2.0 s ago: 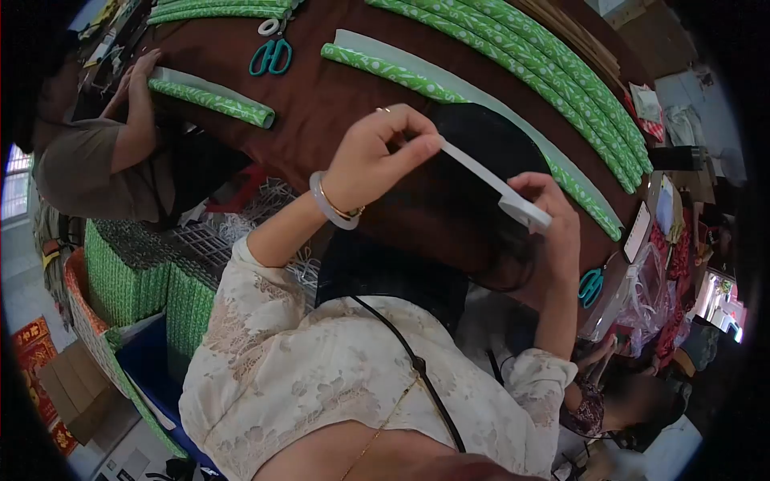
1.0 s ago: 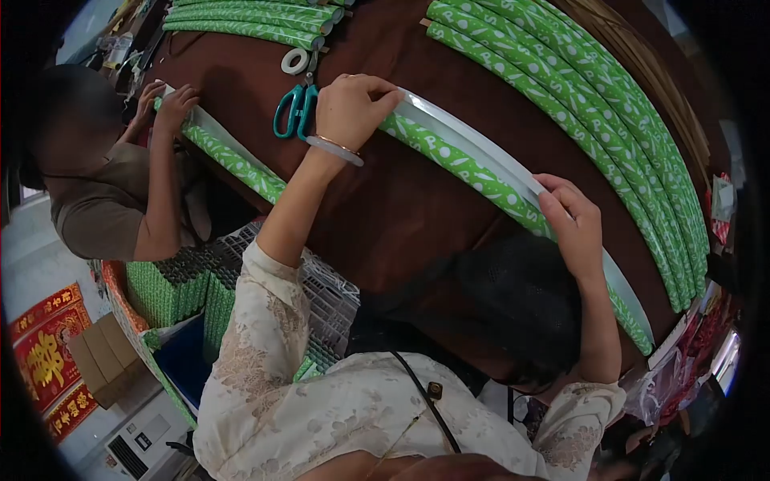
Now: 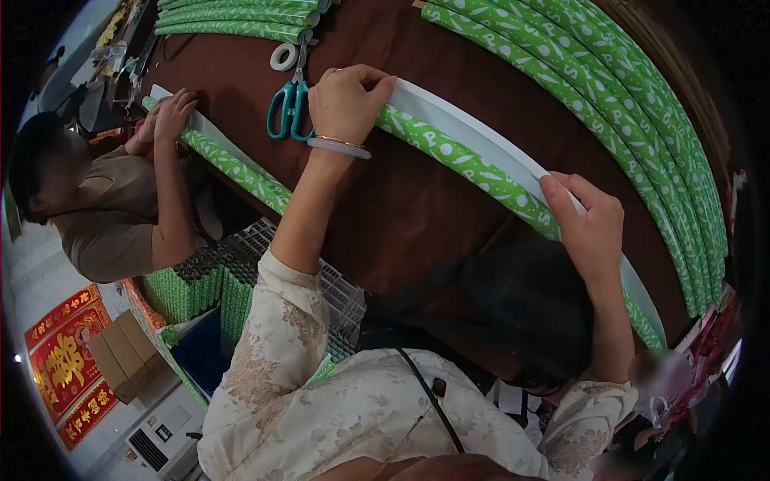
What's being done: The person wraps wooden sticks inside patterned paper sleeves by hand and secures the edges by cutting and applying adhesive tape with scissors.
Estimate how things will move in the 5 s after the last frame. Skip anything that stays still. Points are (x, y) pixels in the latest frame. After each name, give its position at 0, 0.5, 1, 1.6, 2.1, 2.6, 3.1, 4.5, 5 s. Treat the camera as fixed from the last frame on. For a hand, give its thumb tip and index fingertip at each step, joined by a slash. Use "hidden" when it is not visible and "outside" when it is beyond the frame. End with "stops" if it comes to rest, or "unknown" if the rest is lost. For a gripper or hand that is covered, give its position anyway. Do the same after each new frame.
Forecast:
white tape roll: (568, 197) (612, 243) (645, 299) (641, 290) (639, 282) (634, 276) (632, 272) hidden hidden
left hand: (390, 81)/(381, 81) (393, 81)/(382, 82) (394, 82)/(377, 83) (393, 79)/(376, 80) (390, 79)/(377, 79) (387, 79)/(375, 77) (396, 81)/(369, 77) (459, 115)/(437, 79) (352, 34)/(349, 28)
right hand: (543, 184)/(552, 180) (601, 230)/(601, 236) (644, 290)/(641, 301) (639, 276)/(646, 292) (636, 270)/(645, 292) (631, 266)/(641, 286) (632, 264)/(641, 279) (638, 263)/(638, 267) (630, 256)/(640, 264)

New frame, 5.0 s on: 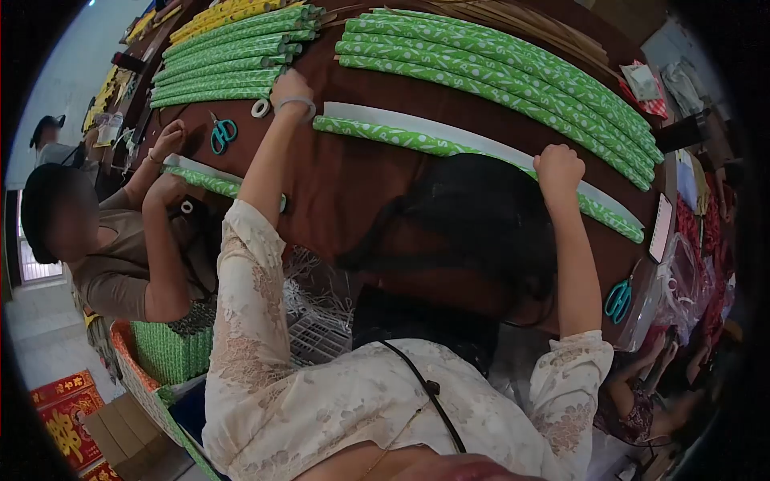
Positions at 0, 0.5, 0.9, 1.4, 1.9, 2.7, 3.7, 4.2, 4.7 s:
white tape roll: hidden hidden hidden (627, 206) (653, 232) (652, 223) (647, 223) stops
left hand: (301, 86)/(299, 83) (527, 156)/(518, 141) (523, 153)/(516, 145) (515, 160)/(512, 141) (515, 160)/(518, 141) (515, 160)/(520, 140) (511, 160)/(518, 140) (508, 164)/(537, 151) (508, 165)/(547, 164)
right hand: (540, 158)/(553, 160) (546, 158)/(551, 158) (534, 160)/(555, 165) (620, 205)/(621, 203) (650, 235)/(657, 240) (645, 221)/(645, 224) (649, 223)/(644, 230) (643, 227)/(645, 232) (641, 226)/(645, 230)

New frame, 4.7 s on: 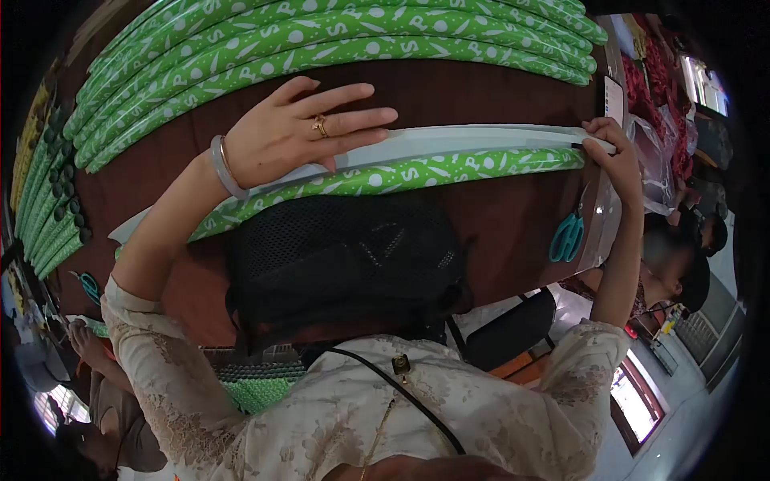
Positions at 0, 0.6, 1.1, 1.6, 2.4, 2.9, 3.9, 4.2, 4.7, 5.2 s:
white tape roll: (598, 144) (591, 141) (587, 137) (581, 134) (575, 132) (573, 131) (571, 130) (571, 129) (580, 135) (602, 144)
right hand: (587, 143)/(594, 144) (580, 141)/(594, 138) (576, 135)/(591, 134) (573, 128)/(591, 131) (567, 129)/(586, 126) (568, 129)/(587, 125) (564, 127)/(584, 129) (563, 128)/(584, 130) (569, 133)/(590, 136) (593, 137)/(610, 148)

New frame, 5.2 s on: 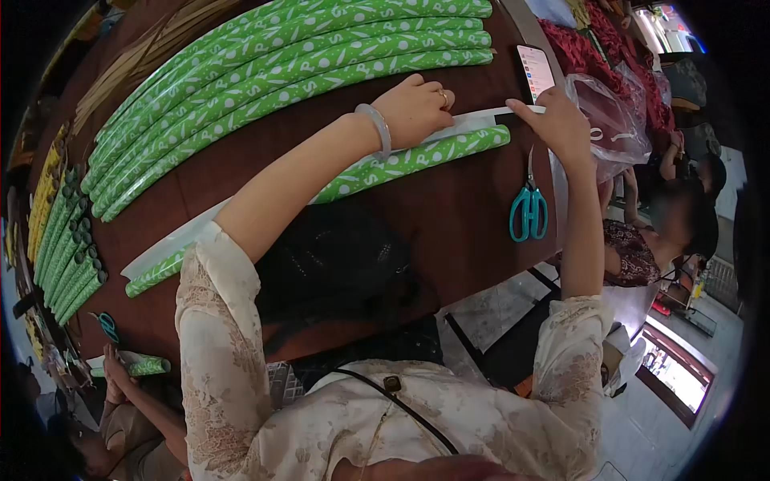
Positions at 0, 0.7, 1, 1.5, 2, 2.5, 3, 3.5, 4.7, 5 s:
white tape roll: (529, 109) (529, 124) (532, 126) (531, 118) (529, 116) (525, 121) (521, 108) (516, 96) stops
teal-handled scissors: (529, 204) (529, 204) (529, 204) (529, 204) (529, 204) (529, 204) (529, 204) (528, 199) (536, 160) (535, 155)
left hand: (435, 126)/(449, 122) (484, 119)/(474, 116) (486, 120)/(479, 117) (486, 122)/(477, 118) (491, 121)/(480, 115) (491, 118)/(481, 115) (505, 127)/(508, 110) (512, 107)/(494, 110) (516, 107)/(503, 103) (518, 112)/(502, 105)
right hand: (514, 105)/(542, 111) (519, 126)/(534, 124) (519, 129)/(539, 127) (516, 121)/(541, 121) (514, 121)/(537, 120) (510, 127)/(533, 122) (524, 113)/(528, 108) (519, 224)/(540, 215) (541, 176)/(554, 168) (541, 171)/(558, 165)

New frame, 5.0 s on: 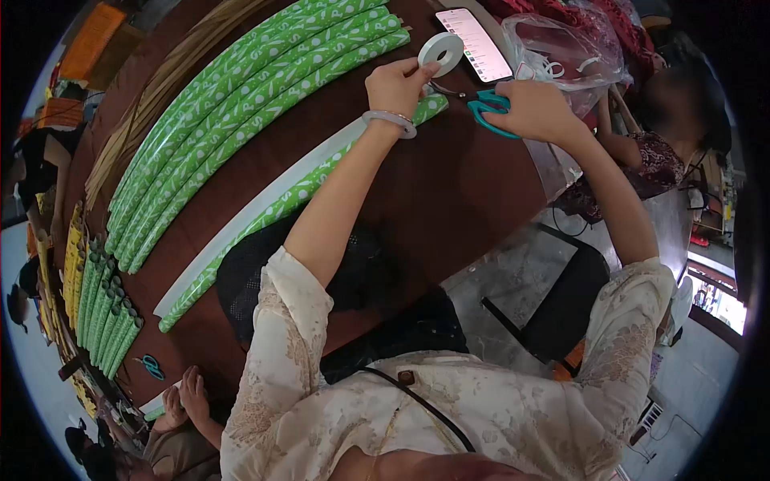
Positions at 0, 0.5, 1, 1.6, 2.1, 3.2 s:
white tape roll: (440, 54) (442, 54) (439, 54) (483, 70) (494, 131) (494, 131)
teal-handled scissors: (480, 103) (476, 104) (471, 104) (532, 127) (547, 147) (544, 184)
left hand: (440, 68)/(428, 69) (440, 66)/(430, 69) (436, 66)/(426, 70) (459, 75)/(468, 59) (463, 137)/(484, 130) (307, 346)/(284, 328)
right hand: (488, 116)/(510, 105) (483, 115)/(504, 109) (477, 113)/(501, 113) (527, 141)/(545, 147) (536, 160)/(548, 165) (452, 212)/(451, 198)

